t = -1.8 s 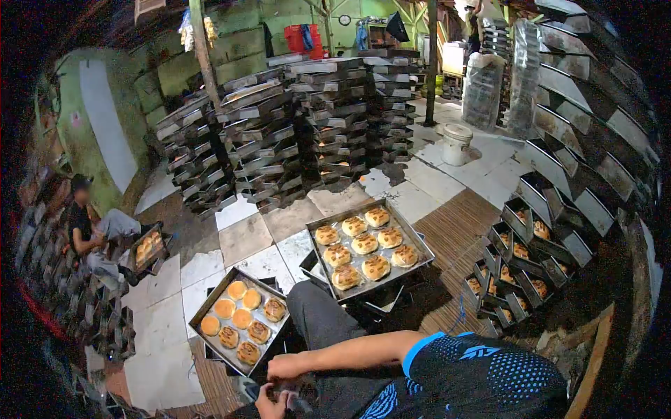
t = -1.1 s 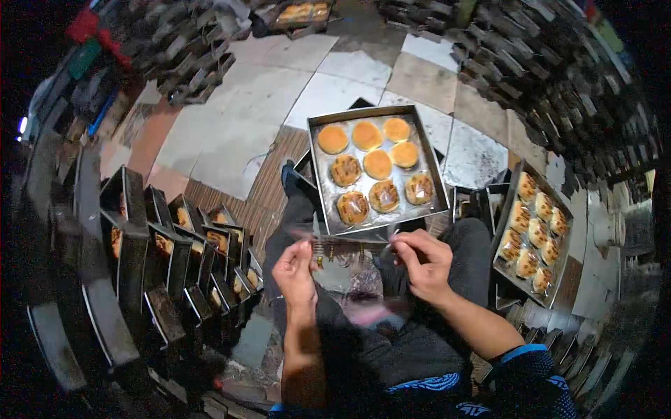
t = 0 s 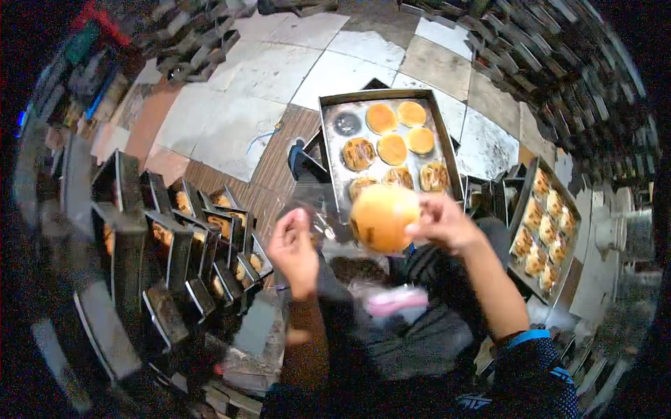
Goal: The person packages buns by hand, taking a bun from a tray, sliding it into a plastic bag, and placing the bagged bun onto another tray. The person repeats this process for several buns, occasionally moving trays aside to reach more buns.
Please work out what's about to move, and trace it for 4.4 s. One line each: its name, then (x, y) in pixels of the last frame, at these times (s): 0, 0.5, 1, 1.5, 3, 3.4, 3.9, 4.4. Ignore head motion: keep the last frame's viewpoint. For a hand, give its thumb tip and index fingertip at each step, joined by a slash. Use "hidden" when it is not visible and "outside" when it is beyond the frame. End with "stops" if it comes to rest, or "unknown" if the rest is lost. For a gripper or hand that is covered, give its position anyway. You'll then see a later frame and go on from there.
round golden bun: (385, 218) (375, 293) (319, 298) (382, 332) (337, 208) (348, 121) stops
clear plastic bag: (320, 218) (337, 266) (328, 309) (377, 312) (337, 208) (348, 121) stops
clear plastic bag: hidden hidden hidden hidden hidden hidden (403, 301) (320, 216)
left hand: (301, 217)/(301, 210) (383, 353)/(376, 279) (294, 342)/(332, 297) (339, 347)/(339, 330) (277, 278)/(279, 275) (392, 304)/(391, 294) (400, 306)/(392, 296) (284, 240)/(284, 242)
right hand: (411, 227)/(398, 204) (401, 369)/(400, 359) outside (413, 330)/(414, 324) (342, 191)/(348, 186) (387, 234)/(388, 235) (437, 295)/(437, 287) (389, 159)/(389, 158)

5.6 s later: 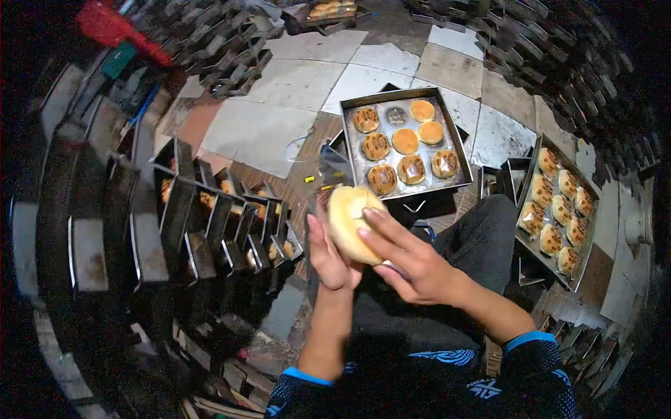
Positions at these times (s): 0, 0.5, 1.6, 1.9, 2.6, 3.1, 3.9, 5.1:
round golden bun: (356, 223) (350, 212) (370, 267) (329, 237) (349, 274) (363, 190) (394, 115) (394, 115)
clear plastic bag: (335, 199) (348, 222) (368, 261) (329, 237) (349, 273) (363, 189) (394, 115) (394, 115)
clear plastic bag: hidden hidden hidden hidden hidden hidden (404, 262) (337, 201)
left hand: (302, 219)/(331, 192) (331, 260)/(340, 213) (324, 266)/(324, 258) (292, 249)/(288, 248) (309, 295)/(308, 297) (267, 237)/(274, 235) (400, 260)/(396, 260) (298, 188)/(299, 197)
right hand: (383, 265)/(368, 229) (373, 299)/(353, 264) (377, 243)/(374, 240) (351, 225)/(351, 220) (370, 258)/(375, 268) (359, 171)/(365, 170) (409, 270)/(409, 258) (413, 102)/(418, 99)

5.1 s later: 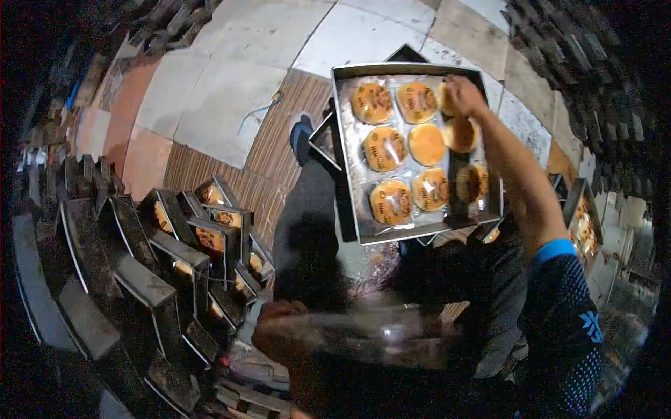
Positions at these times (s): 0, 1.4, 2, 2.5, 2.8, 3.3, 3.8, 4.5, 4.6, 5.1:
round golden bun: (450, 100) outside (349, 337) (395, 359) (359, 356) (334, 293) (329, 339) (461, 97) stops
clear plastic bag: (356, 330) (269, 374) (335, 304) (385, 318) (355, 328) (331, 276) (328, 331) (461, 97) stops
right hand: (446, 86)/(449, 80) outside outside outside outside (368, 378)/(374, 377) (385, 403)/(383, 397) (457, 189)/(462, 190) (443, 262)/(442, 258) (454, 363)/(455, 356)

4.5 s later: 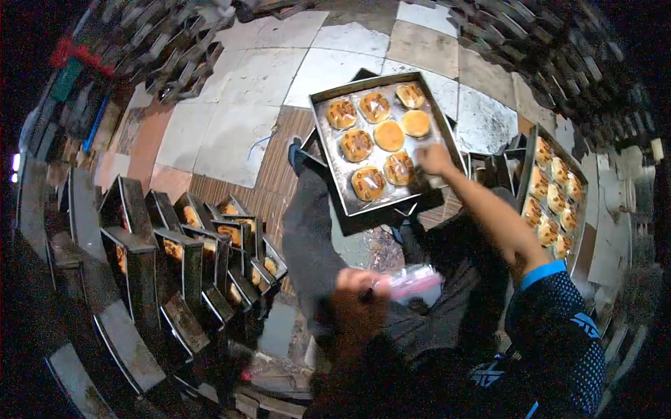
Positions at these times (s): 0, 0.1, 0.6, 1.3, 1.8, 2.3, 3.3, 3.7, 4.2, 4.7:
round golden bun: (416, 124) (416, 124) (416, 124) (416, 124) (436, 126) (405, 297) (422, 311) (376, 343) (329, 290) (344, 322)
clear plastic bag: hidden hidden (419, 288) (338, 252) (340, 235) (404, 295) (431, 312) (382, 346) (333, 291) (347, 323)
left hand: (377, 285)/(372, 273) (401, 287)/(400, 272) (412, 288)/(405, 286) (291, 251)/(293, 254) (290, 239)/(295, 241) (380, 309)/(401, 250) (380, 324)/(399, 289) (341, 361)/(323, 349) (294, 296)/(290, 288) (311, 352)/(307, 346)
right hand: (414, 157)/(422, 160) (412, 210)/(413, 210) (439, 284)/(438, 275) (422, 119)/(427, 121) (449, 118)/(438, 121) (430, 346)/(432, 330) (461, 351)/(467, 336) (439, 341)/(443, 334) (345, 262)/(351, 258) (391, 305)/(393, 302)

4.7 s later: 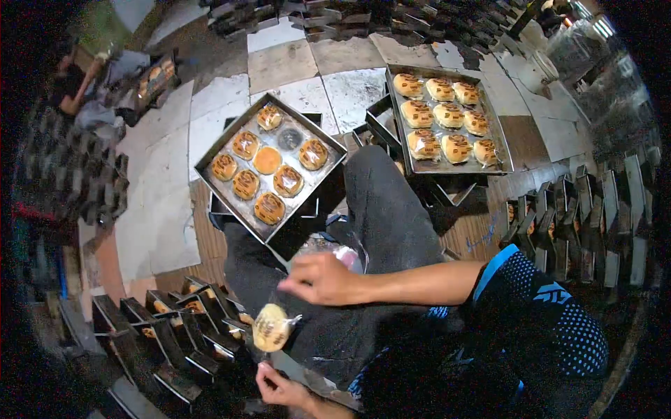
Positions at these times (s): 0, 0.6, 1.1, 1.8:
round golden bun: (272, 328) (434, 134) (474, 91) (458, 87)
clear plastic bag: (272, 328) (434, 134) (474, 91) (458, 87)
left hand: (264, 363)/(262, 361) (252, 299)/(256, 298) (259, 284)/(260, 283) (250, 288)/(255, 294)
right hand: (288, 296)/(295, 294) (443, 126)/(443, 122) (475, 101)/(473, 94) (463, 95)/(462, 92)

